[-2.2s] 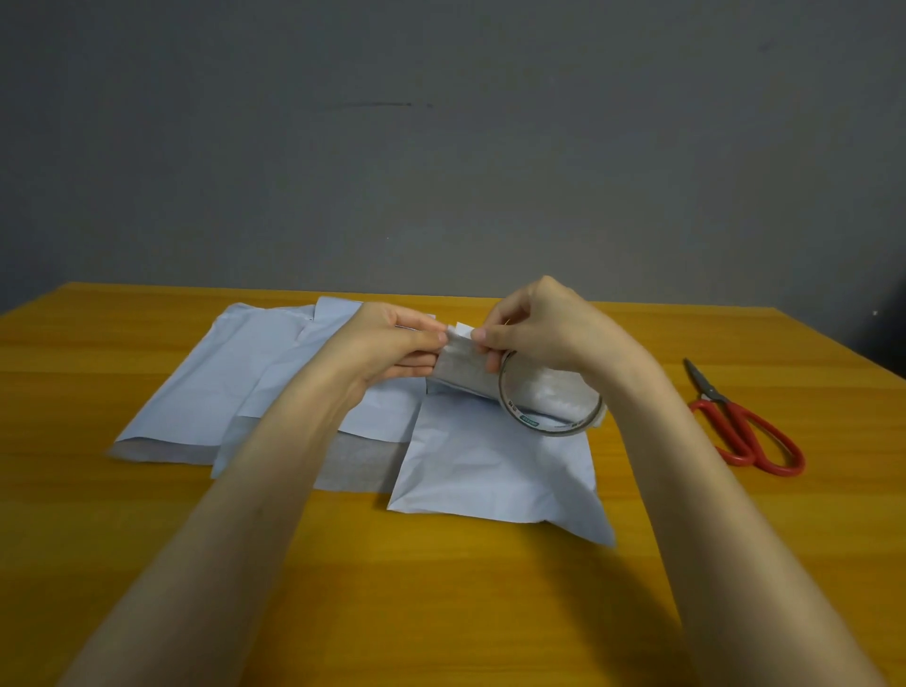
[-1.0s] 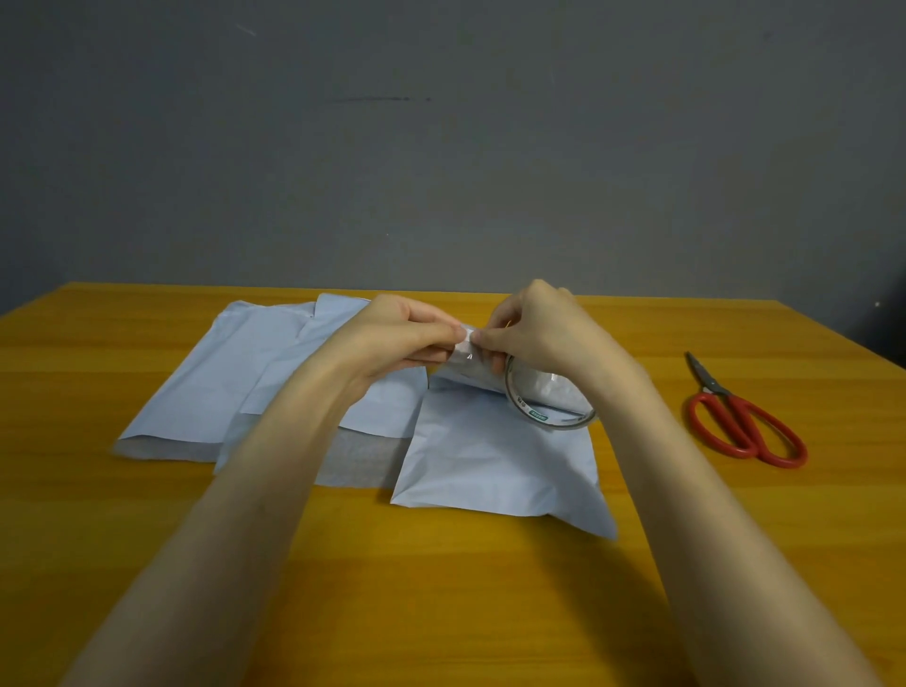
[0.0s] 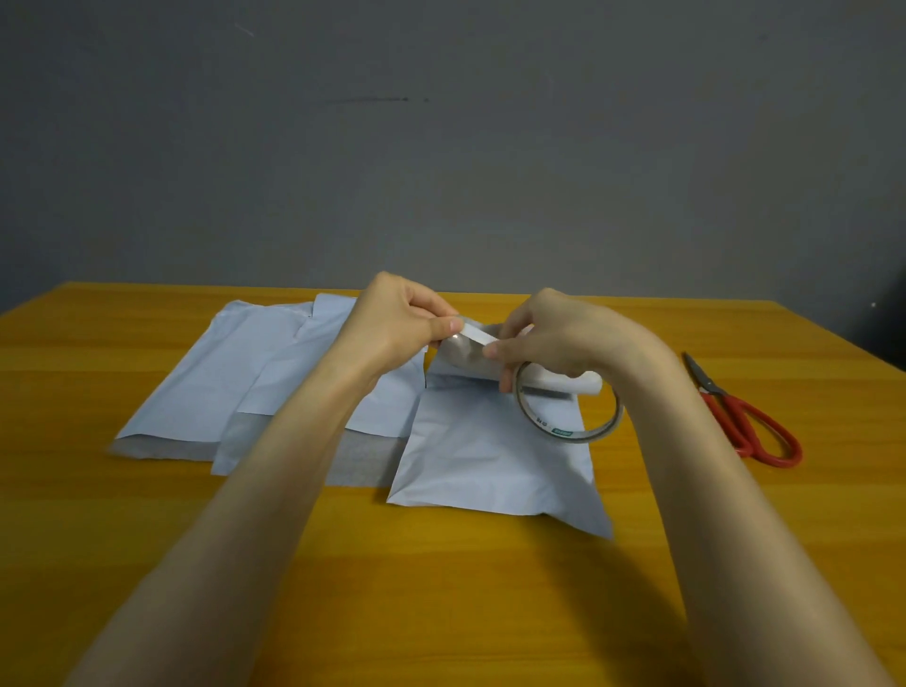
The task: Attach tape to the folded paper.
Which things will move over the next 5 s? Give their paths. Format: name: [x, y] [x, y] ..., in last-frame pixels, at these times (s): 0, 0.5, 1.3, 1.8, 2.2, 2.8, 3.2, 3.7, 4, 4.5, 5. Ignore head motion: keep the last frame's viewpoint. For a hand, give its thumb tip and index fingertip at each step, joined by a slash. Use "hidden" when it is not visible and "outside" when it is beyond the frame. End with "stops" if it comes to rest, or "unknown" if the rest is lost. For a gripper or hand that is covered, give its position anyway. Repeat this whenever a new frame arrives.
roll of double-sided tape: [568, 398] [573, 382] [569, 388] [581, 370] [588, 373] [585, 371] [613, 395] [624, 392] [638, 371] hidden hidden
left hand: [458, 324]/[461, 325] [452, 322]/[454, 326] [478, 333]/[469, 320] [465, 331]/[459, 317] [498, 350]/[499, 334] [488, 346]/[493, 336] [488, 363]/[496, 357] [483, 360]/[499, 363] [486, 362]/[503, 366] [521, 358]/[524, 345] [525, 366]/[526, 355]
right hand: [478, 346]/[489, 365] [492, 330]/[508, 367] [489, 332]/[500, 373] [510, 338]/[518, 370] [513, 343]/[524, 371] [498, 341]/[517, 370] [514, 380]/[521, 395] [561, 407]/[522, 393] [542, 361]/[523, 359] [542, 345]/[523, 345] [540, 343]/[527, 349]

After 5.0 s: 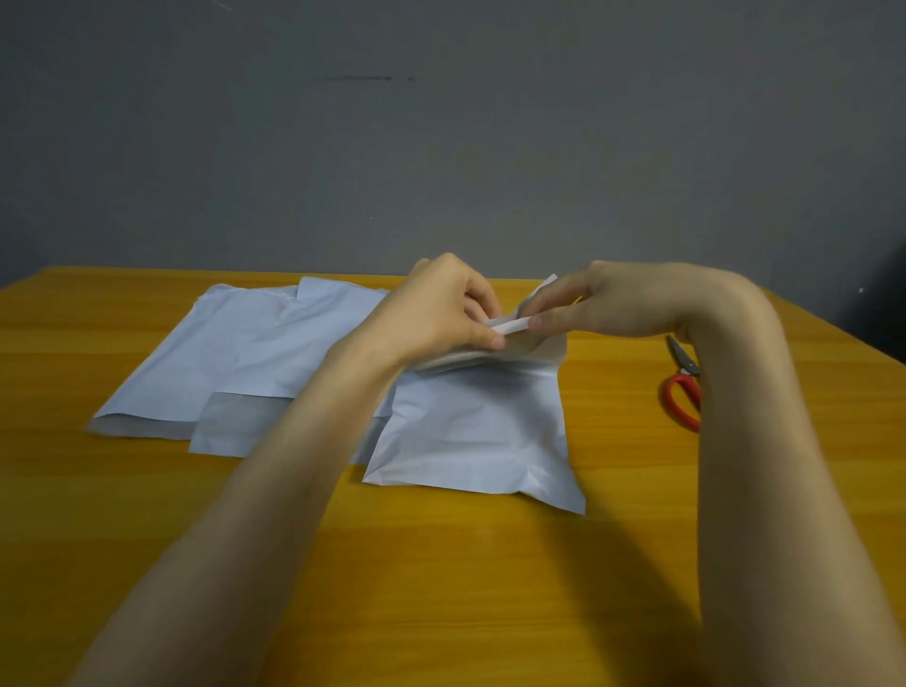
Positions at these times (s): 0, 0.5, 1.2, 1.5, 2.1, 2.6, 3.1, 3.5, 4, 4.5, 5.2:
roll of double-sided tape: hidden hidden [598, 349] [584, 335] [573, 327] [569, 334] [563, 317] [568, 308] [567, 299] [565, 302] [547, 296]
left hand: [501, 344]/[501, 333] [498, 339]/[495, 333] [487, 355]/[520, 355] [477, 361]/[513, 359] [509, 346]/[524, 344] [500, 324]/[515, 332] [493, 323]/[535, 324] [484, 317]/[533, 316] [471, 309]/[496, 321] [466, 297]/[495, 303] [491, 284]/[481, 316]
right hand: [515, 320]/[502, 326] [520, 321]/[506, 329] [538, 378]/[508, 336] [531, 360]/[515, 326] [522, 348]/[522, 313] [523, 365]/[525, 318] [539, 335]/[544, 301] [531, 319]/[555, 291] [531, 305]/[537, 274] [527, 310]/[531, 289] [498, 325]/[506, 287]

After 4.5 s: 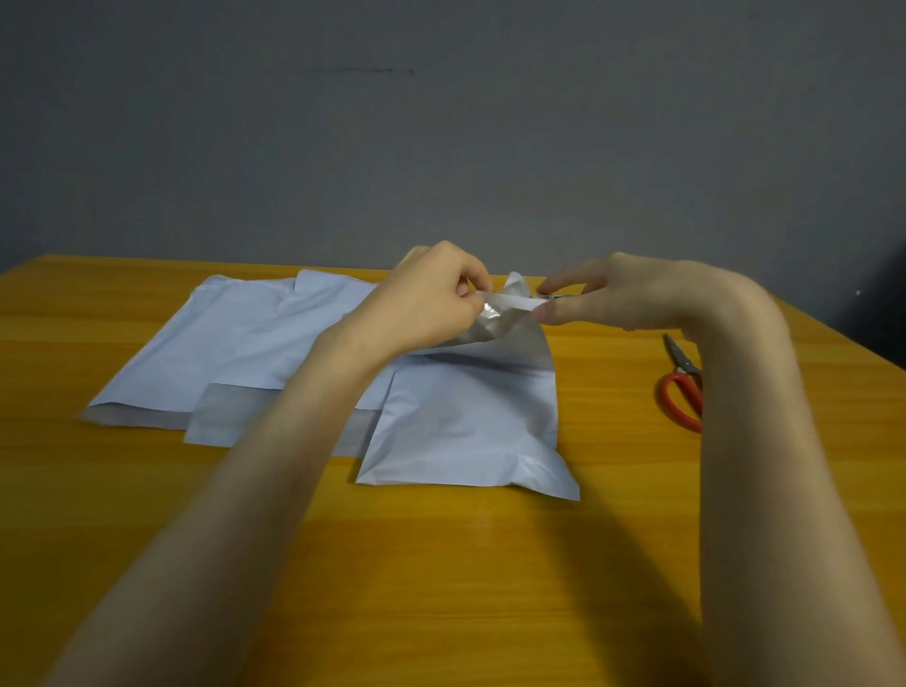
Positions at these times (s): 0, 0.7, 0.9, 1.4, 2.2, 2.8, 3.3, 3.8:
white mailer bag with folded flap: [467, 402] [467, 405] [467, 405] [466, 405] [467, 402] [467, 406] [466, 419] [466, 424]
roll of double-sided tape: [563, 297] [545, 291] [534, 295] [527, 300] [563, 286] [568, 329] [572, 362] [581, 416]
left hand: [464, 291]/[494, 298] [489, 278]/[479, 310] [472, 276]/[464, 306] [458, 269]/[451, 294] [514, 317]/[501, 317] [494, 317]/[513, 315] [504, 324]/[507, 336] [505, 361]/[499, 374]
right hand: [525, 304]/[529, 285] [496, 319]/[504, 282] [488, 330]/[487, 292] [484, 337]/[465, 300] [519, 306]/[521, 281] [516, 314]/[526, 308] [513, 336]/[530, 335] [527, 397]/[563, 420]

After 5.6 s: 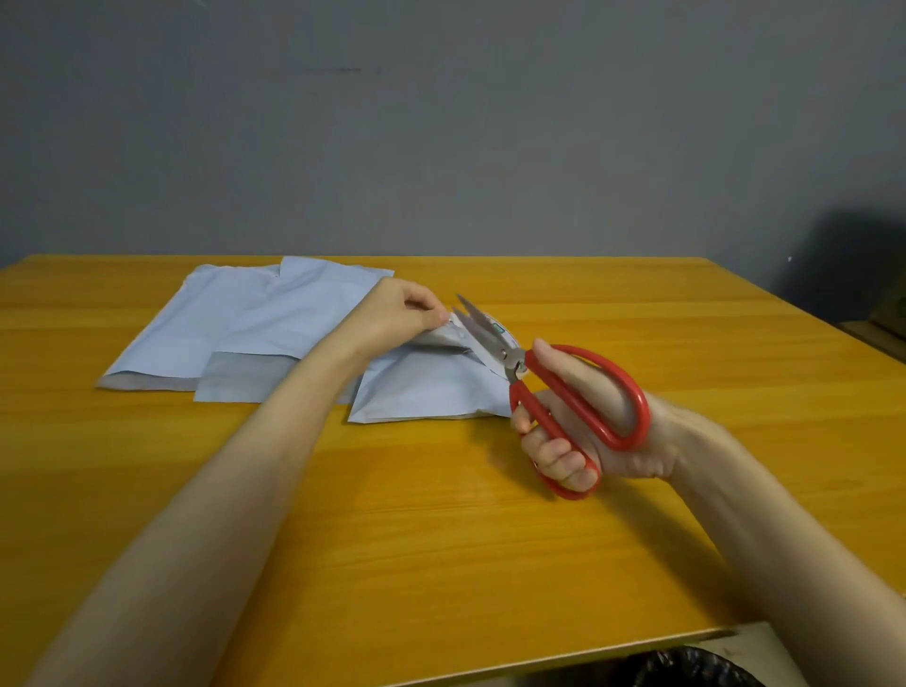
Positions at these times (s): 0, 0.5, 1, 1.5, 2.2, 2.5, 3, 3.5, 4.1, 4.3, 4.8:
roll of double-sided tape: [498, 337] [498, 337] [498, 337] [498, 337] [498, 337] [485, 343] [482, 273] hidden hidden hidden hidden
red-handled scissors: hidden hidden [523, 396] [571, 333] [558, 367] [551, 367] stops
white tape backing strip: hidden hidden hidden hidden hidden hidden hidden hidden [447, 301] [451, 295] [393, 293]
left hand: [447, 310]/[452, 318] [444, 308]/[452, 316] [448, 309]/[451, 320] [446, 307]/[451, 307] [441, 325]/[442, 316] [445, 318]/[441, 314] [471, 311]/[445, 325] [487, 299]/[462, 312] [373, 295]/[379, 302] [372, 283]/[382, 289] [377, 287]/[390, 295]

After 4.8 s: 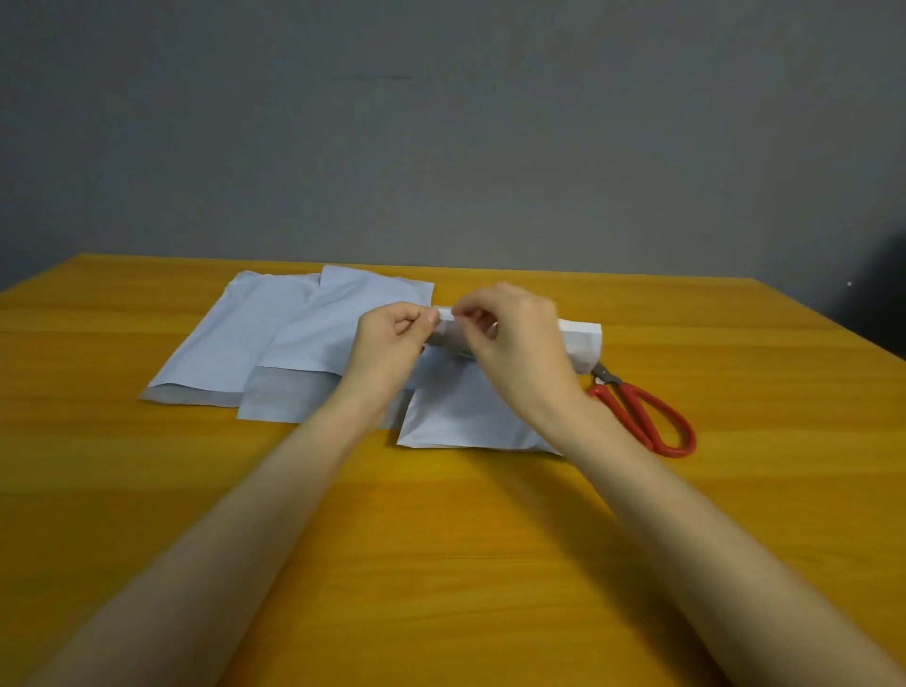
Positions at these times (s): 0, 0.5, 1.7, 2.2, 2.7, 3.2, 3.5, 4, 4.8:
white mailer bag with folded flap: [474, 397] [470, 398] [469, 397] [473, 395] [482, 391] [486, 388] stops
white tape backing strip: [447, 314] [454, 319] [465, 316] [474, 314] [495, 307] [524, 303] [533, 300] [555, 294] [534, 305]
left hand: [430, 307]/[443, 316] [444, 325]/[454, 319] [447, 323]/[449, 318] [437, 316]/[442, 317] [421, 312]/[424, 309] [409, 309]/[409, 306] [404, 306]/[404, 303] [396, 307]/[395, 304] [399, 310]/[401, 309]
right hand: [460, 314]/[451, 314] [457, 317]/[454, 316] [467, 307]/[467, 318] [483, 308]/[482, 312] [517, 304]/[515, 307] [560, 300]/[560, 304] [574, 297]/[574, 299] [617, 289]/[609, 293] [503, 307]/[514, 304]

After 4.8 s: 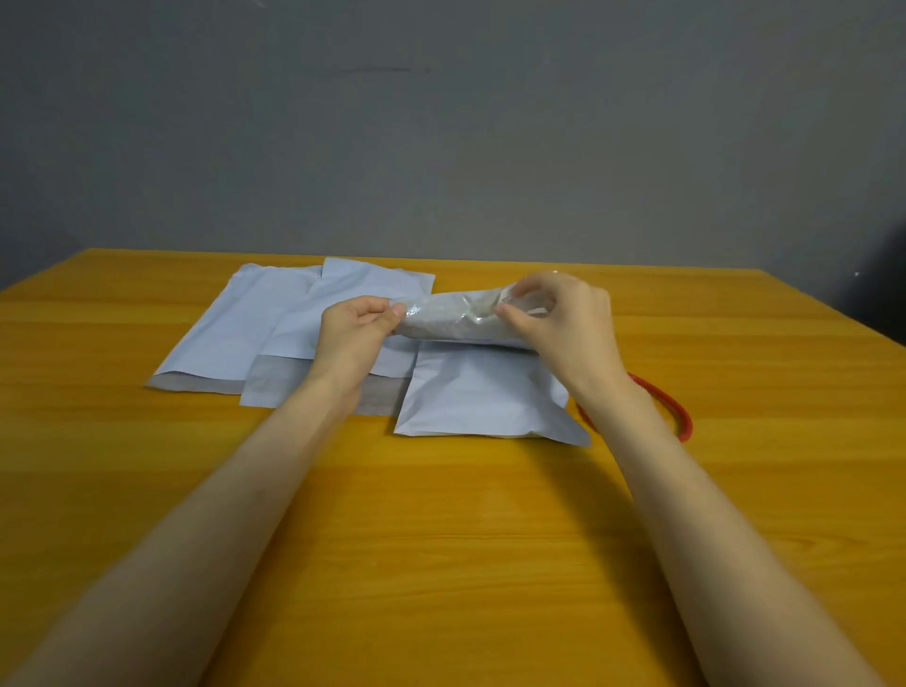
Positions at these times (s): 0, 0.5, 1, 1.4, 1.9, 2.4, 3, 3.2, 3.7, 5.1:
white mailer bag with folded flap: [486, 375] [486, 377] [484, 377] [483, 378] [484, 379] [488, 383] [490, 379] [491, 374] [494, 374] [500, 400]
white tape backing strip: [529, 293] [533, 287] [542, 296] [557, 301] [580, 301] [622, 300] [609, 305] [595, 312] [567, 309] [609, 331]
left hand: [397, 299]/[399, 298] [397, 302]/[400, 301] [395, 304]/[397, 303] [395, 304]/[396, 303] [396, 304]/[395, 302] [402, 307]/[404, 302] [415, 300]/[420, 317] [424, 292]/[419, 313] [443, 295]/[434, 330] [488, 319]/[474, 270]
right hand: [499, 295]/[511, 292] [521, 290]/[534, 306] [553, 282]/[570, 303] [575, 289]/[586, 298] [612, 298]/[613, 302] [637, 310]/[639, 310] [635, 325]/[625, 287] [611, 321]/[584, 313] [550, 337]/[567, 320] [638, 295]/[611, 307]

